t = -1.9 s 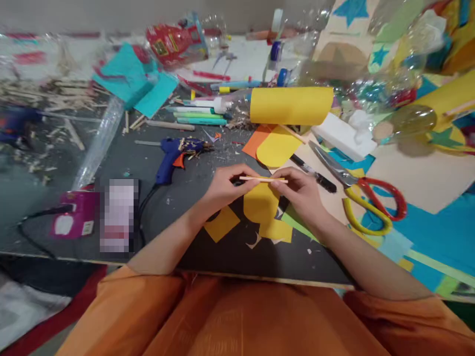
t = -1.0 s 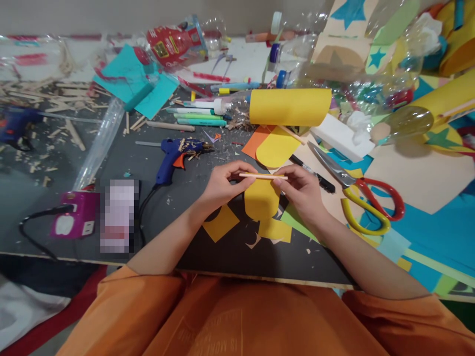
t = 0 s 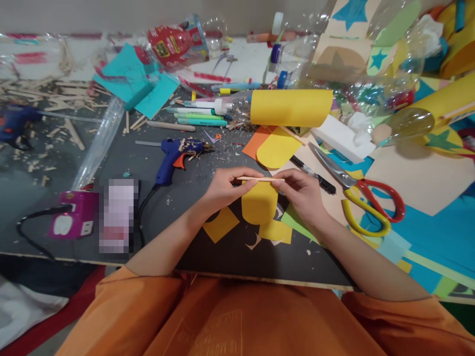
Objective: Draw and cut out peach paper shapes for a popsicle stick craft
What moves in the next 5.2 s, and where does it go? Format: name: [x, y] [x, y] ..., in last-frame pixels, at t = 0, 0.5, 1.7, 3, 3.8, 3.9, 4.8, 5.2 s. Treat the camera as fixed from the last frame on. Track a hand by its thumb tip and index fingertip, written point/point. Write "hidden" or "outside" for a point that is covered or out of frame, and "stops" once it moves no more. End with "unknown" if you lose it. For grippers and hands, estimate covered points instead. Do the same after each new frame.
yellow paper shape with popsicle stick: [259, 200] [262, 200] [259, 197] [265, 198] [260, 201] [259, 200] [266, 195] [266, 189]
left hand: [260, 180]/[263, 179] [259, 184]/[263, 174] [257, 176]/[253, 176] [252, 170]/[254, 166] [258, 182]/[262, 183] [258, 181]/[262, 173] [232, 150]/[230, 163] [233, 152]/[234, 162]
right hand: [269, 182]/[272, 182] [268, 182]/[269, 183] [272, 181]/[274, 179] [275, 179]/[279, 177] [271, 182]/[271, 175] [268, 183]/[270, 182] [279, 173]/[278, 175] [278, 172]/[279, 172]

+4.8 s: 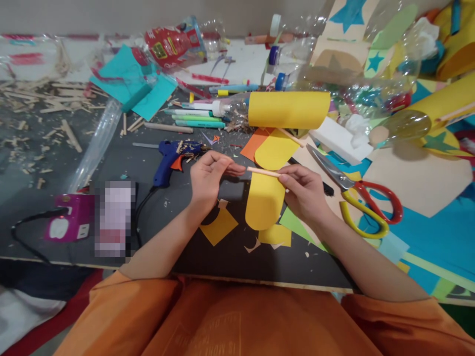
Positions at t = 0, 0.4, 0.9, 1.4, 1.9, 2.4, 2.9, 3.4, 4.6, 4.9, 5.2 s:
yellow paper shape with popsicle stick: [264, 198] [265, 192] [263, 196] [262, 201] [263, 203] [263, 202] [263, 206] [240, 187] [211, 173] stops
black marker: [326, 188] [326, 188] [326, 188] [326, 188] [326, 188] [326, 188] [326, 188] [326, 188] [306, 167] [310, 167] [311, 164]
peach paper sheet: [332, 205] [332, 205] [332, 205] [332, 205] [332, 205] [332, 205] [332, 205] [332, 205] [332, 205] [301, 192] [303, 194]
left hand: [230, 153]/[228, 166] [231, 155]/[232, 164] [233, 156]/[229, 165] [239, 160]/[238, 159] [242, 163]/[238, 155] [229, 154]/[225, 170] [259, 186]/[263, 184] [236, 166]/[242, 161] [264, 180]/[275, 160] [278, 168]/[278, 152] [266, 167]/[274, 170]
right hand: [278, 176]/[277, 177] [277, 175]/[277, 175] [275, 177]/[276, 175] [272, 180]/[272, 178] [272, 180]/[273, 178] [272, 181]/[272, 179] [269, 183]/[268, 183] [280, 175]/[269, 167] [304, 170]/[294, 163] [306, 171]/[299, 163] [310, 168]/[305, 159]

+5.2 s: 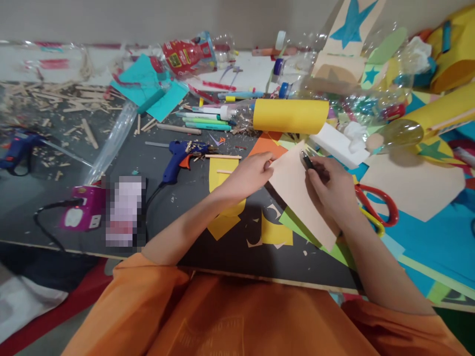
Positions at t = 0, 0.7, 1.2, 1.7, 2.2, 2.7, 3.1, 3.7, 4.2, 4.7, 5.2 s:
black marker: [311, 166] [312, 181] stops
peach paper sheet: [302, 194] [260, 222] [265, 227] [261, 226] [262, 229] [261, 232] [264, 220] stops
left hand: [268, 168]/[276, 171] [248, 179]/[254, 177] [248, 180]/[251, 184] [237, 180]/[246, 183] [258, 205]/[263, 186] [259, 220]/[266, 196] [262, 211]/[266, 187] [261, 211]/[266, 192] stops
right hand: [309, 170]/[305, 162] [286, 192]/[283, 187] [289, 191]/[285, 190] [284, 187]/[272, 176] [278, 200]/[269, 190] [277, 209]/[269, 196] [281, 201]/[265, 186] [281, 203]/[267, 191] [282, 203]/[274, 198] stops

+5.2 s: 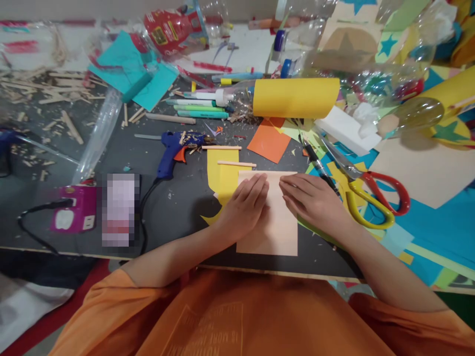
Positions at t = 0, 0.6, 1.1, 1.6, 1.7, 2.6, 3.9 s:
peach paper sheet: [269, 214] [268, 214] [268, 214] [268, 214] [268, 214] [268, 213] [291, 163]
left hand: [263, 203]/[269, 184] [264, 204]/[269, 183] [265, 204]/[269, 182] [263, 203]/[270, 184] [264, 202]/[269, 184] [254, 199]/[252, 178] [248, 175]/[254, 154]
right hand: [284, 194]/[278, 186] [281, 193]/[267, 178] [277, 194]/[267, 183] [277, 193]/[264, 172] [278, 193]/[266, 172] [294, 190]/[287, 174] [329, 179]/[321, 165]

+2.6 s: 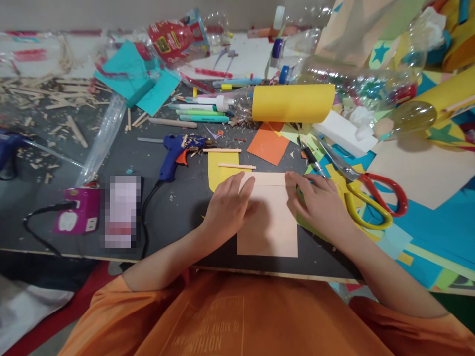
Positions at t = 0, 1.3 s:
peach paper sheet: [268, 215] [290, 165]
left hand: [254, 200]/[253, 180] [248, 177]/[254, 156]
right hand: [294, 191]/[286, 176] [328, 180]/[320, 166]

